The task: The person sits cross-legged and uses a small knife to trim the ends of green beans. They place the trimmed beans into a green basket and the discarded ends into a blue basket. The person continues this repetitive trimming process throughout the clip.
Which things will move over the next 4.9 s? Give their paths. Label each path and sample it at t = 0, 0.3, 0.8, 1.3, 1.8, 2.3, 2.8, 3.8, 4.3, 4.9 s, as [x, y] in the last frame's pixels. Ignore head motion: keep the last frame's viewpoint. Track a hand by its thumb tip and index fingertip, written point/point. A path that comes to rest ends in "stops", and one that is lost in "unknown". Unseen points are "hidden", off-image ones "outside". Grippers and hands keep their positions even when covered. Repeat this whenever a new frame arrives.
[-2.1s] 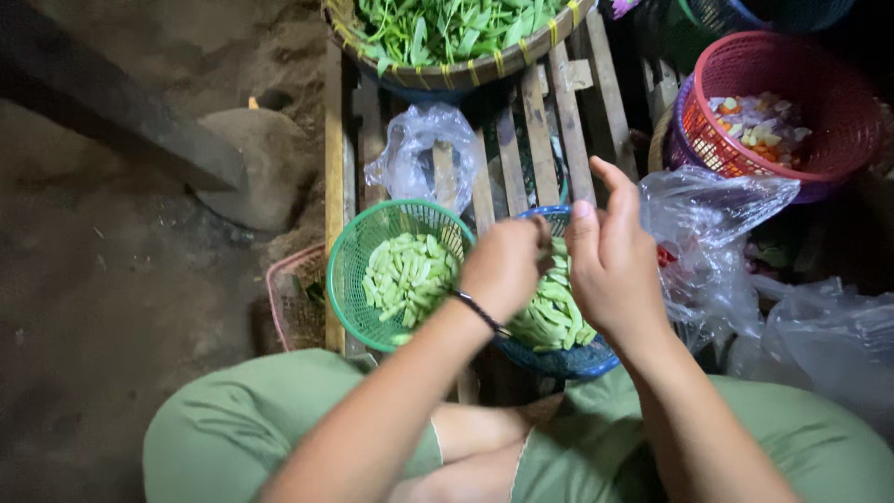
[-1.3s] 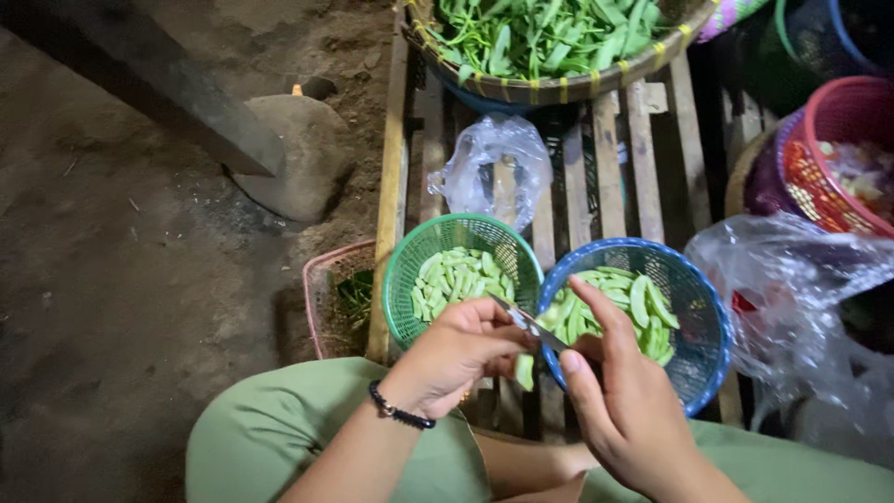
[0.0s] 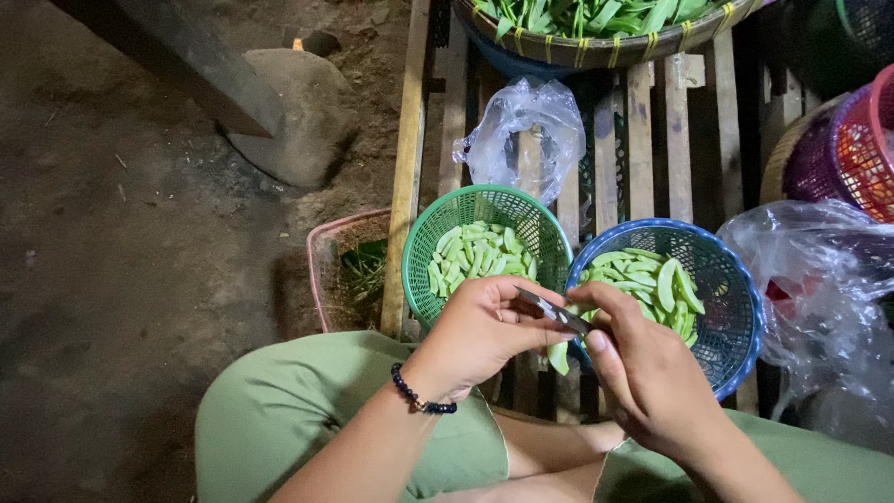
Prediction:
small knife: [556, 312] [551, 301] [548, 293] [556, 271] [524, 295] [526, 295] [534, 295] [789, 206] [832, 194] [677, 261]
green bean pod: [557, 352] [560, 350] [554, 332] [551, 324] [542, 293] [541, 307] [549, 316] hidden hidden hidden
left hand: [558, 333]/[561, 307] [561, 327]/[553, 318] [551, 342]/[550, 317] [551, 343]/[538, 323] [523, 315]/[523, 304] [530, 319]/[527, 308] [539, 336]/[524, 314] [607, 308]/[607, 284] [640, 286]/[642, 284] [635, 292]/[618, 286]
right hand: [593, 337]/[584, 292] [588, 327]/[588, 291] [579, 322]/[586, 295] [576, 294]/[581, 267] [558, 324]/[558, 256] [560, 321]/[555, 284] [564, 315]/[561, 298] [811, 262]/[806, 209] [855, 259]/[844, 209] [782, 262]/[790, 203]

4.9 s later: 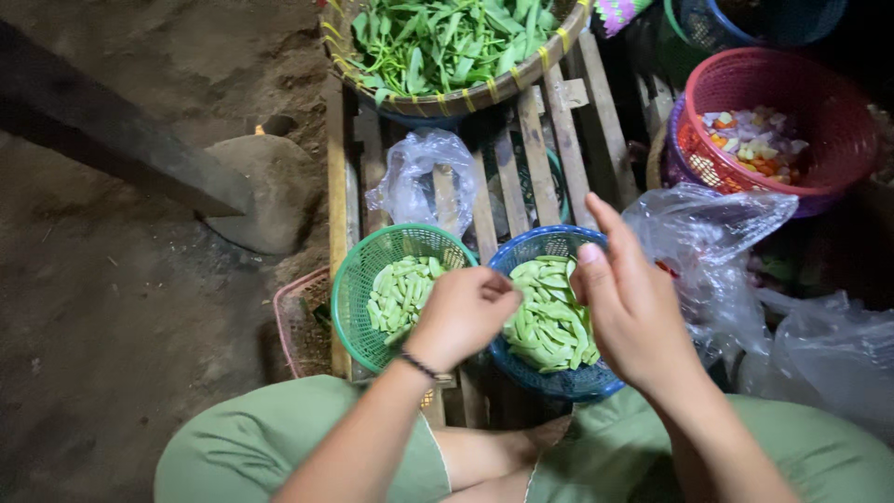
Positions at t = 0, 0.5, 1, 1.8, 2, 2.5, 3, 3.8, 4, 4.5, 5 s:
small knife: [505, 266] [420, 326] [428, 327] [428, 313] [432, 306] [410, 321] [409, 325] [415, 320] [424, 317] hidden hidden
green bean pod: hidden [449, 313] [441, 318] [429, 348] [434, 334] [437, 318] [430, 329] [439, 331] hidden hidden hidden
left hand: [517, 297]/[508, 295] [433, 332]/[439, 330] [424, 335]/[434, 331] [434, 340]/[441, 331] [432, 348]/[441, 328] [420, 329]/[421, 326] [424, 329]/[424, 324] [433, 349]/[416, 335] [405, 324]/[403, 306] [490, 308]/[491, 291] [567, 262]/[565, 270]
right hand: [586, 252]/[591, 201] [453, 344]/[453, 271] [450, 338]/[450, 271] [448, 329]/[447, 307] [446, 319]/[450, 300] [438, 342]/[427, 288] [436, 342]/[421, 304] [434, 333]/[432, 317] [441, 330]/[445, 268] [543, 256]/[559, 198] [592, 229]/[608, 175]

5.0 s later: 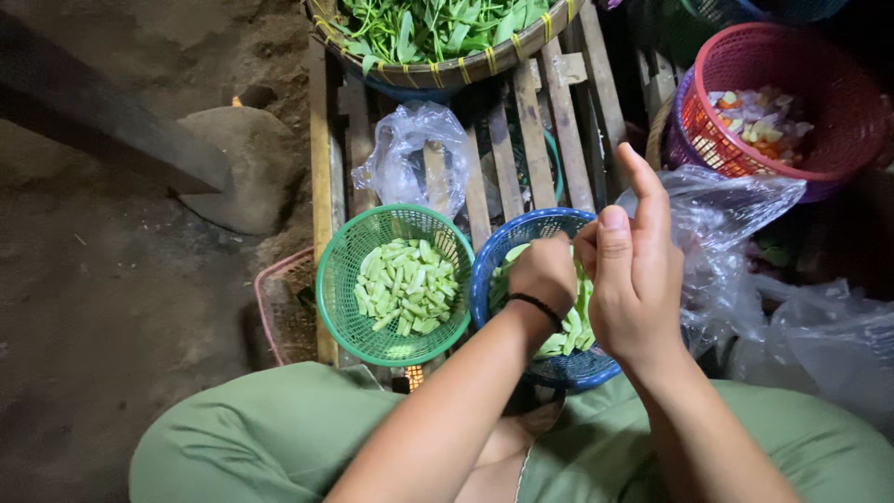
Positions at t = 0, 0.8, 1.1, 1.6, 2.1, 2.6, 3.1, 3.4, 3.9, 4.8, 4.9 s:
small knife: hidden hidden hidden [442, 288] [425, 282] [429, 280] [434, 272] [439, 269] [446, 265] [455, 255] [452, 258]
green bean pod: hidden hidden [511, 277] [427, 308] [414, 307] [420, 302] [446, 287] [451, 283] [451, 280] [428, 290] [422, 289]
left hand: [567, 245]/[564, 254] [563, 258]/[564, 260] [505, 284]/[509, 277] [445, 300]/[445, 294] [430, 301]/[424, 295] [425, 301]/[418, 293] [430, 306]/[425, 295] [432, 309]/[425, 292] [420, 304]/[414, 294] [418, 308]/[410, 304] [415, 303]/[404, 301]
right hand: [610, 211]/[628, 153] [596, 219]/[600, 170] [556, 236]/[556, 191] [461, 303]/[466, 242] [449, 300]/[441, 251] [453, 298]/[449, 267] [456, 295]/[451, 273] [459, 294]/[460, 285] [467, 289]/[472, 277] [474, 284]/[462, 259] [462, 291]/[460, 240]

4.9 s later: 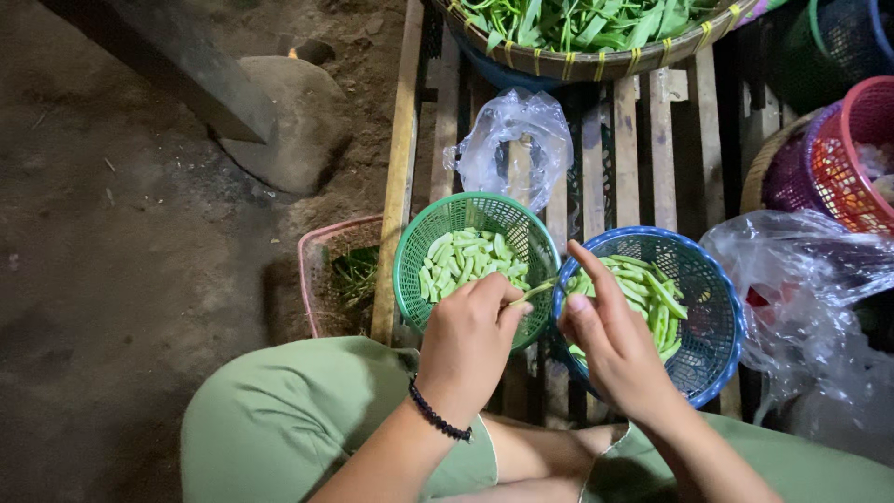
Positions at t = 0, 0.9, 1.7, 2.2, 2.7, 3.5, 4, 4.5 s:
small knife: [559, 264] [531, 293] [525, 287] [537, 292] [537, 288] [641, 202] [750, 194] [674, 229]
green bean pod: [535, 292] [541, 289] [543, 297] [552, 302] [559, 306] hidden hidden hidden
left hand: [525, 306]/[513, 302] [531, 313]/[525, 308] [538, 324]/[536, 313] [539, 325]/[539, 324] [554, 328]/[547, 327] [579, 302]/[581, 293] [635, 277]/[627, 284] [586, 308]/[581, 307]
right hand: [574, 301]/[574, 247] [556, 313]/[549, 274] [560, 317]/[547, 282] [563, 313]/[549, 287] [567, 310]/[556, 294] [667, 276]/[663, 224] [764, 246]/[746, 204] [703, 263]/[673, 227]

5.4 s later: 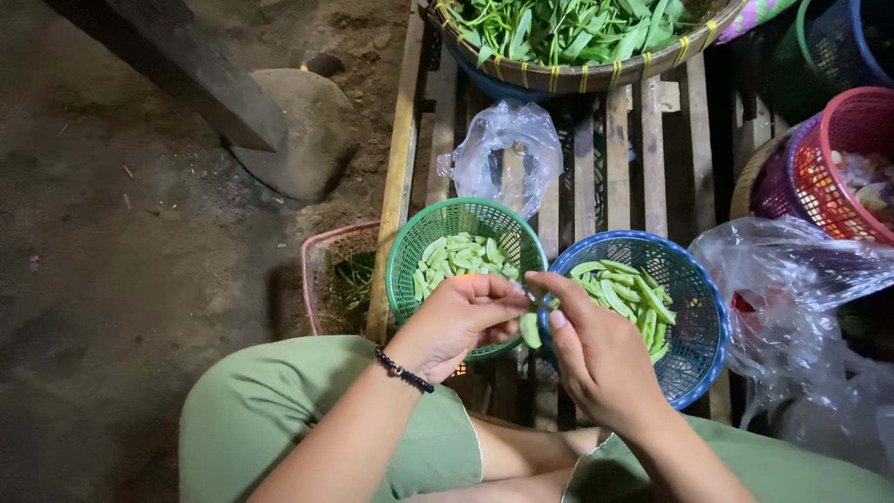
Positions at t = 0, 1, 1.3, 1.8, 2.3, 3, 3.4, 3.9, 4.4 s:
small knife: [531, 296] [534, 283] [540, 264] [516, 292] [517, 292] [635, 231] [717, 189] [757, 190] [666, 221]
green bean pod: [529, 328] [539, 322] [538, 319] [528, 292] [532, 317] hidden hidden hidden hidden
left hand: [520, 304]/[522, 302] [534, 327]/[536, 312] [528, 327]/[529, 313] [510, 301]/[510, 300] [519, 314]/[519, 308] [513, 292]/[514, 267] [615, 301]/[617, 295] [635, 287]/[630, 291] [562, 296]/[568, 292]
right hand: [557, 317]/[539, 276] [559, 303]/[561, 285] [566, 294]/[564, 265] [546, 316]/[541, 252] [545, 315]/[540, 289] [597, 281]/[606, 229] [726, 245]/[732, 201] [767, 235]/[761, 198] [690, 260]/[691, 219]

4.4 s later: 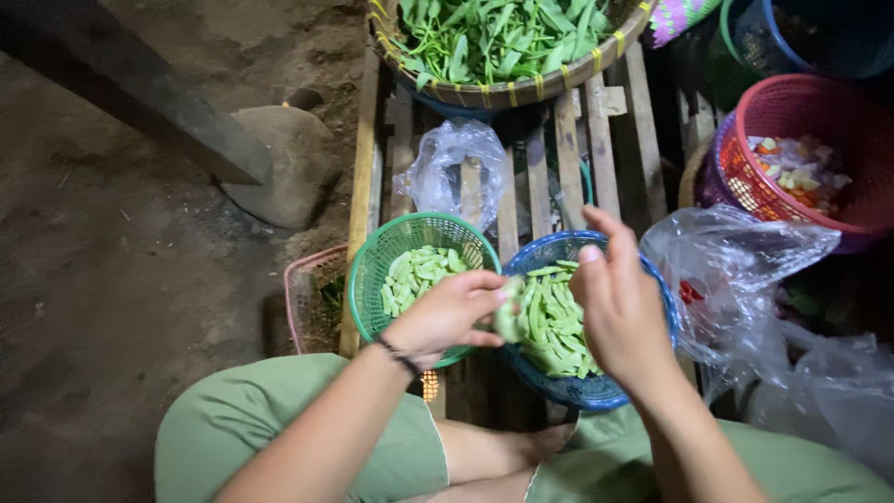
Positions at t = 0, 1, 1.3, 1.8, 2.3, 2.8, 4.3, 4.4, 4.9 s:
small knife: [568, 217] [437, 291] [441, 292] [443, 288] [443, 286] [466, 277] [430, 306] stops
green bean pod: [508, 309] [449, 325] [452, 331] [458, 314] [459, 321] [465, 323] [458, 315] stops
left hand: [501, 297]/[511, 293] [439, 309]/[446, 306] [448, 314]/[458, 309] [457, 323]/[458, 311] [464, 337]/[457, 322] [458, 337]/[463, 324] [449, 321]/[451, 318] [451, 321]/[451, 319] [459, 333]/[461, 328]
right hand: [590, 251]/[593, 213] [469, 315]/[459, 281] [468, 315]/[468, 290] [470, 313]/[479, 286] [471, 312]/[480, 295] [493, 302]/[479, 306] [457, 325]/[445, 275] [460, 326]/[450, 281] [462, 325]/[465, 302]

